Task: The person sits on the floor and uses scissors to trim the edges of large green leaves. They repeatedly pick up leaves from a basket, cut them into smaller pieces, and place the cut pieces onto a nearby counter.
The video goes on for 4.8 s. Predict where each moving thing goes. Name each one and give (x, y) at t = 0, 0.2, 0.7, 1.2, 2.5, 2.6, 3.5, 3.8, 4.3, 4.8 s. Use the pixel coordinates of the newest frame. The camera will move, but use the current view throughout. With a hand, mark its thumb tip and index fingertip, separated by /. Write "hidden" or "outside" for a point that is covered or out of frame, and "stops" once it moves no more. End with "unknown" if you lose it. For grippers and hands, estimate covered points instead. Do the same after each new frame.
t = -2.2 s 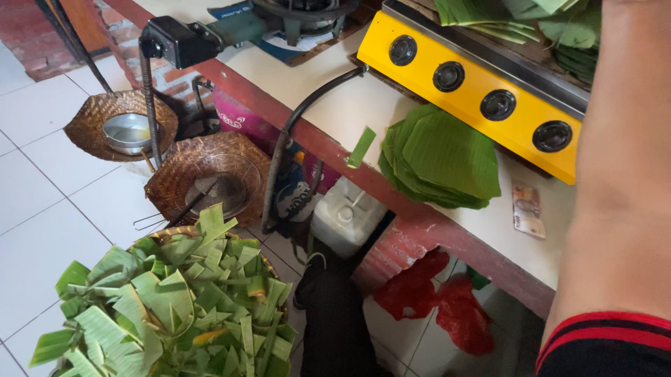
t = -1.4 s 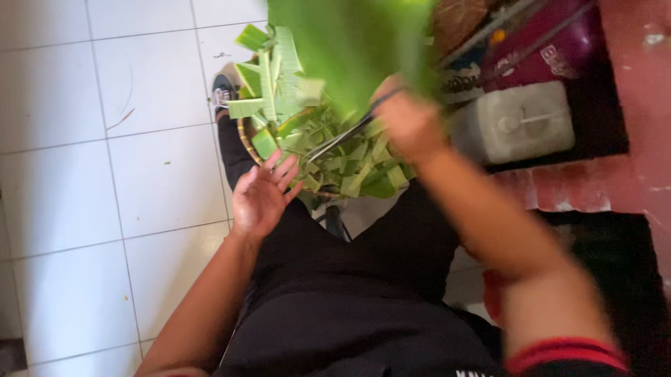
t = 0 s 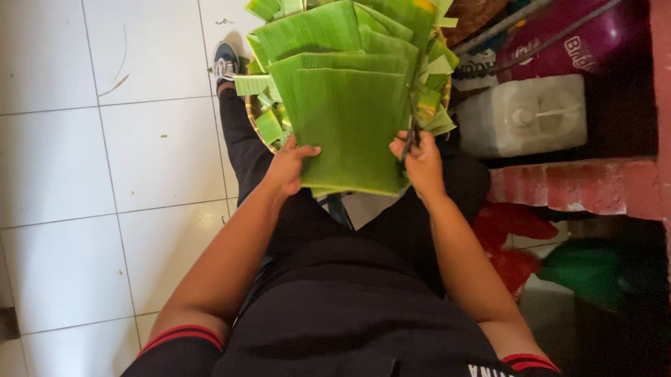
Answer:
black-handled scissors: (410, 128) (390, 127) (373, 94) (383, 108) (473, 100) (466, 91) (458, 95) (409, 118) (416, 104) (409, 115)
small stack of banana leaf sheets: (348, 126) (343, 132) (316, 95) (321, 98) (332, 172) (343, 181) (364, 136) (365, 138) (371, 154) (372, 153)
left hand: (316, 151)/(315, 130) (324, 154)/(324, 138) (304, 120)/(293, 106) (312, 115)/(319, 111) (298, 109)/(331, 112) (309, 126)/(338, 110) (330, 130)/(332, 114) (338, 138)/(345, 117) (344, 159)/(355, 140) (342, 152)/(353, 128)
right hand: (394, 144)/(406, 131) (380, 146)/(393, 128) (364, 116)/(385, 100) (370, 129)/(383, 116) (445, 109)/(425, 99) (463, 107)/(417, 96) (415, 110)/(435, 95) (405, 106)/(427, 84) (424, 102)/(427, 82) (423, 114)/(422, 91)

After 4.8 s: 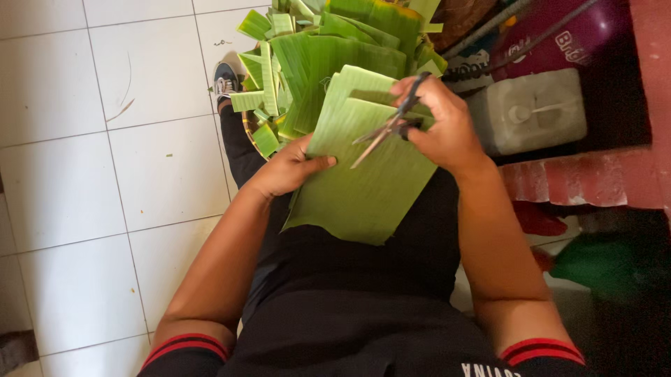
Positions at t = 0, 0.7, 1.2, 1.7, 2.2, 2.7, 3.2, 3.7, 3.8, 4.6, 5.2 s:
black-handled scissors: (392, 124) (477, 45) (498, 85) (393, 127) (431, 129) (416, 144) (401, 165) (401, 174) (405, 172) (412, 183) (398, 164)
small stack of banana leaf sheets: (362, 162) (369, 158) (362, 145) (362, 138) (381, 140) (315, 161) (308, 191) (317, 204) (316, 204) (318, 215) (318, 217)
left hand: (334, 163)/(342, 140) (332, 170)/(343, 145) (320, 152)/(325, 120) (337, 151)/(330, 120) (354, 156)/(344, 111) (325, 128)/(326, 112) (335, 163)/(337, 144) (346, 178)/(346, 160) (345, 179)/(347, 161) (351, 162)/(343, 169) (351, 165)/(346, 166)
right hand: (406, 121)/(401, 99) (433, 94)/(444, 50) (478, 114)/(433, 78) (356, 152)/(375, 123) (383, 141)/(385, 129) (410, 186)/(416, 150) (404, 201)/(437, 180) (401, 206)/(436, 184) (404, 206)/(441, 184) (394, 204)/(409, 176) (388, 182)/(382, 163)

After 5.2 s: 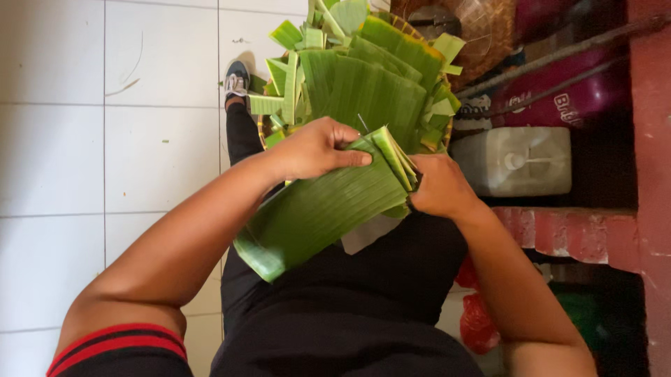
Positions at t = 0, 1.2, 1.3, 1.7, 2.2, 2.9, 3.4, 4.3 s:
black-handled scissors: (411, 171) (406, 128) (439, 113) (486, 146) (484, 145) (445, 161) (436, 168) (397, 146)
small stack of banana leaf sheets: (325, 207) (344, 99) (371, 112) (409, 122) (371, 130) (370, 152) (359, 175) (343, 160)
left hand: (369, 161)/(362, 162) (391, 153)/(404, 146) (395, 194)/(417, 190) (375, 113)/(367, 66) (378, 125)/(375, 110) (391, 144)/(387, 131) (394, 169)/(385, 155) (370, 134)/(366, 123)
right hand: (398, 186)/(395, 167) (435, 140)/(376, 149) (450, 135)/(391, 137) (421, 163)/(429, 144) (461, 196)/(461, 168) (442, 200)/(479, 187) (430, 204)/(466, 184) (393, 165)/(406, 171)

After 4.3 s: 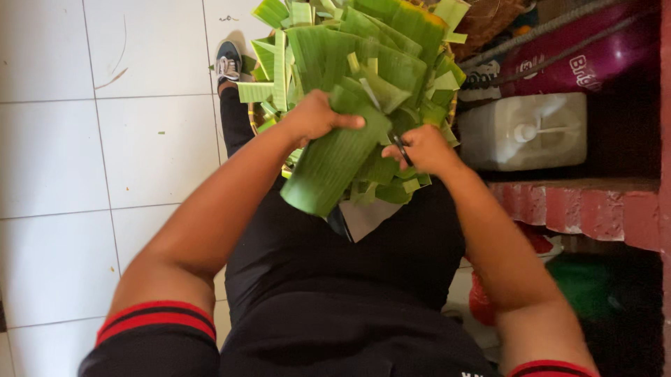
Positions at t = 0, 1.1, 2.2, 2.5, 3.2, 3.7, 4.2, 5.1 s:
black-handled scissors: (392, 134) (402, 149) (441, 143) (416, 162) (402, 156) (427, 150) (432, 162) outside
small stack of banana leaf sheets: (335, 152) (355, 151) (369, 152) (360, 155) (349, 167) (341, 137) (347, 130) outside
left hand: (362, 124)/(359, 112) (371, 118)/(367, 106) (379, 125)/(380, 113) (375, 131)/(372, 115) (369, 146)/(368, 130) (270, 86)/(324, 72) (241, 102)/(286, 66) (253, 96)/(288, 86)
right hand: (388, 154)/(402, 159) (398, 172)/(404, 179) (394, 181)/(401, 163) (406, 206)/(418, 182) (398, 187)/(413, 187) (427, 187)/(386, 162) (387, 177)/(382, 157) outside

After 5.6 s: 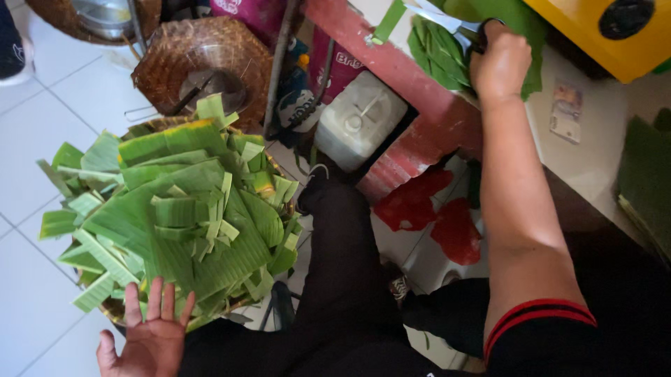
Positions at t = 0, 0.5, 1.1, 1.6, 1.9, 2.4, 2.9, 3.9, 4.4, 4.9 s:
black-handled scissors: (463, 30) (351, 143) (225, 270) (212, 260) (228, 221) (280, 162) (230, 287) (286, 173) (300, 103) (236, 198)
bunch of large banana leaf sheets: (178, 225) (178, 225) (178, 225) (162, 222) (168, 224) (206, 184) (177, 243) (194, 237) (174, 279) (124, 268)
left hand: (98, 335)/(129, 285) (158, 294)/(152, 280) (176, 260)/(165, 261) (179, 252)/(189, 250) (183, 258)/(173, 261) (183, 275)/(173, 260) (166, 290)/(195, 268) (201, 277)/(213, 264) (192, 318)/(191, 297) (164, 324)/(156, 305)

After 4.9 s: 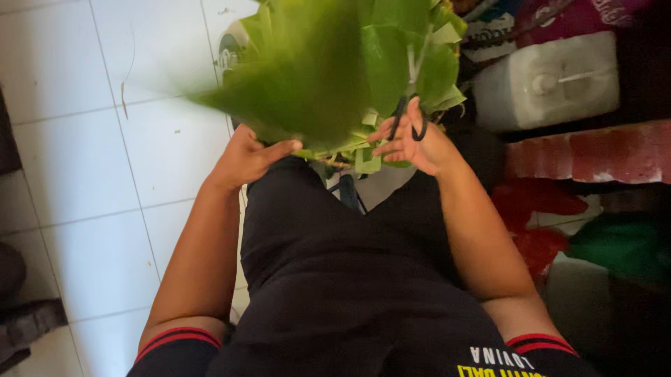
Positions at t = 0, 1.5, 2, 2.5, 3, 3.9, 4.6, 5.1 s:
black-handled scissors: (411, 89) (517, 89) (495, 105) (447, 123) (422, 130) (420, 149) (419, 153) (424, 154)
bunch of large banana leaf sheets: (299, 79) (365, 104) (357, 95) (340, 108) (331, 156) (337, 180) (338, 187) (339, 191)
left hand: (296, 149)/(302, 129) (336, 81)/(330, 51) (313, 88)/(317, 58) (333, 86)/(330, 75) (344, 141)/(345, 115) (364, 149)/(366, 134) (360, 141)/(362, 137) (363, 145)/(356, 145)
right hand: (419, 97)/(384, 118) (466, 114)/(457, 96) (497, 129)/(433, 102) (429, 160)/(429, 123) (431, 176)/(464, 147) (417, 191)/(445, 157) (410, 185)/(412, 135) (418, 152)/(406, 129)

